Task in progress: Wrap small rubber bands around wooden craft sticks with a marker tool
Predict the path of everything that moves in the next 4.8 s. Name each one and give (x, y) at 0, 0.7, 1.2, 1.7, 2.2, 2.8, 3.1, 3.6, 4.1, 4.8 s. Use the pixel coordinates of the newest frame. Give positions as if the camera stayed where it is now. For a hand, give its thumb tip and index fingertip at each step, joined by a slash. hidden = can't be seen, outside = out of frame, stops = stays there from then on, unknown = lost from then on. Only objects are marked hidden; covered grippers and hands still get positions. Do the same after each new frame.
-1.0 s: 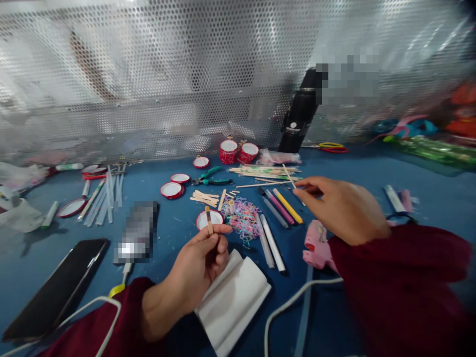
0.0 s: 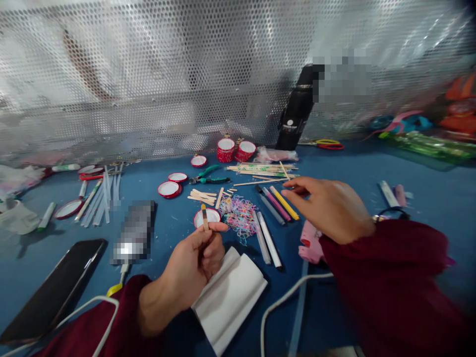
wooden craft stick with yellow tip: (205, 219) (206, 220) (208, 220) (209, 220) (207, 219) (208, 219) (205, 221) (215, 223) (200, 216) (207, 216)
light gray marker: (261, 238) (261, 238) (261, 238) (265, 236) (264, 233) (269, 200) (252, 205) (244, 221) (260, 204) (277, 187)
left hand: (214, 228)/(222, 230) (214, 229)/(213, 236) (215, 228)/(216, 237) (214, 228)/(216, 236) (214, 226)/(217, 235) (215, 226)/(216, 236) (221, 230)/(218, 231) (230, 228)/(233, 245) (217, 221)/(214, 249) (221, 225)/(225, 234)
right hand: (286, 189)/(284, 188) (281, 194)/(281, 192) (265, 223)/(278, 227) (261, 239)/(276, 233) (270, 232)/(278, 237) (274, 201)/(280, 204) (263, 201)/(266, 201) (252, 213)/(254, 216) unknown

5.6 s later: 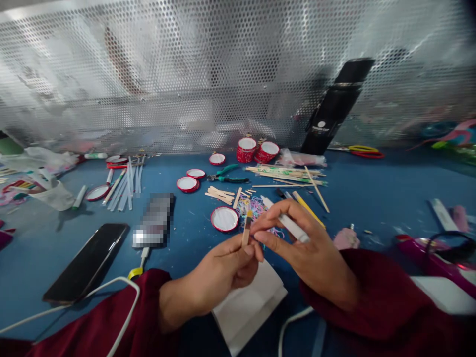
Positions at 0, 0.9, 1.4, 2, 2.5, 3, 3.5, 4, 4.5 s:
wooden craft stick with yellow tip: (247, 229) (257, 232) (247, 225) (238, 221) (241, 228) stops
light gray marker: (287, 222) (291, 221) (306, 216) (310, 244) (293, 255) (292, 247) (286, 256) (287, 256) (282, 255)
left hand: (260, 244)/(257, 257) (270, 251)/(273, 275) (262, 243)/(261, 262) (258, 234)/(255, 241) (260, 242)/(251, 258) (263, 240)/(254, 254) stops
right hand: (257, 227)/(269, 223) (261, 232)/(276, 219) (287, 211)/(281, 211) (284, 231)/(273, 225) (270, 242)/(274, 245) (269, 237)/(272, 239) (265, 245)/(265, 246) stops

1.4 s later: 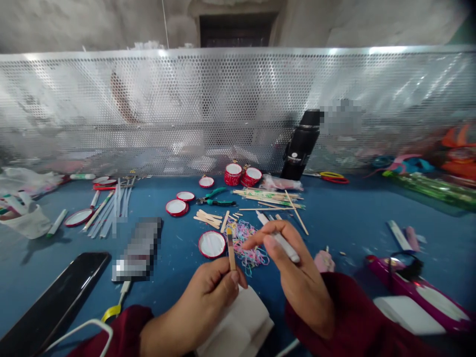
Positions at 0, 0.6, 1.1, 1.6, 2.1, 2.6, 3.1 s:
light gray marker: (281, 240) (283, 268) (271, 280) (270, 271) (265, 281) (266, 281) (262, 280)
left hand: (244, 269)/(245, 289) (240, 259)/(239, 266) (243, 267)/(235, 285) (245, 265)/(238, 280) stops
right hand: (265, 236)/(261, 236) (262, 256)/(252, 250) (252, 267)/(255, 270) (251, 262)/(253, 264) (247, 271)/(246, 272) stops

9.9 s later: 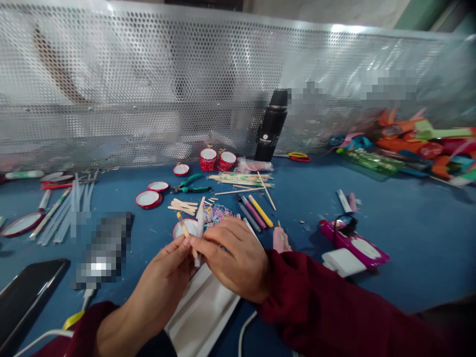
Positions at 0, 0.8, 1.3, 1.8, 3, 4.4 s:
light gray marker: (199, 234) (208, 246) (210, 261) (198, 267) (225, 253) (223, 255)
left hand: (196, 237)/(199, 239) (196, 240)/(198, 254) (202, 243)/(203, 253) unknown
right hand: (203, 247)/(189, 247) (209, 243)/(203, 240) (217, 257)/(213, 280) (200, 280)/(191, 287) (216, 249)/(213, 249) (214, 251)/(210, 251)

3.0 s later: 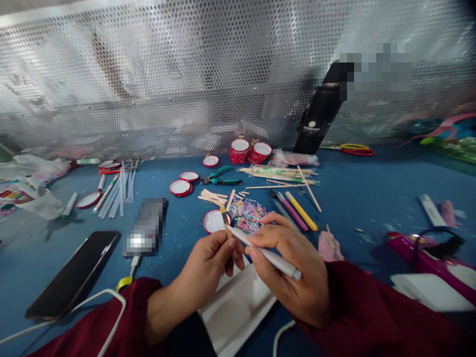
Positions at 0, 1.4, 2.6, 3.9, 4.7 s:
wooden craft stick with yellow tip: (228, 225) (227, 226) (225, 225) (224, 225) (217, 222)
light gray marker: (265, 253) (263, 255) (268, 251) (265, 252) (253, 241)
left hand: (245, 235)/(240, 257) (247, 234)/(241, 256) (245, 233)/(242, 252) (243, 235)/(241, 254) (233, 231)/(239, 237)
right hand: (254, 247)/(251, 246) (252, 249)/(249, 248) (252, 245)/(251, 244) (253, 248)/(251, 248) (240, 240)/(234, 222)

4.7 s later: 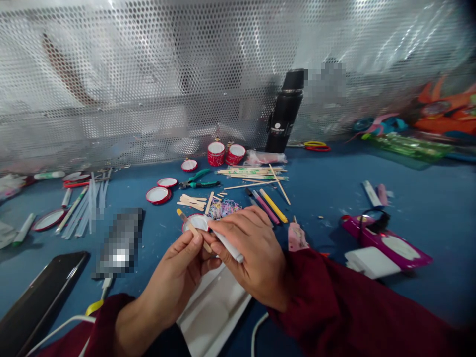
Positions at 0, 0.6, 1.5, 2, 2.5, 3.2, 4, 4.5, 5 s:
wooden craft stick with yellow tip: (190, 227) (199, 234) (201, 241) (200, 237) (199, 233) (200, 234) (198, 232) stops
light gray marker: (225, 241) (220, 252) (214, 253) (214, 251) (216, 253) (217, 254) (217, 249) (224, 257) (247, 270)
left hand: (206, 233)/(213, 239) (208, 233)/(216, 242) (210, 237)/(219, 251) (209, 235)/(220, 249) (210, 234)/(220, 249) (212, 237)/(220, 248) (211, 236)/(217, 247) (209, 237)/(212, 242) (209, 237)/(214, 240)
right hand: (212, 241)/(206, 225) (232, 265)/(214, 213) (254, 195)/(257, 200) (237, 167)/(241, 170) (228, 170)/(233, 173) (231, 155)/(234, 159) (235, 153)/(232, 146) (213, 261)/(203, 227) (227, 250)/(208, 230)

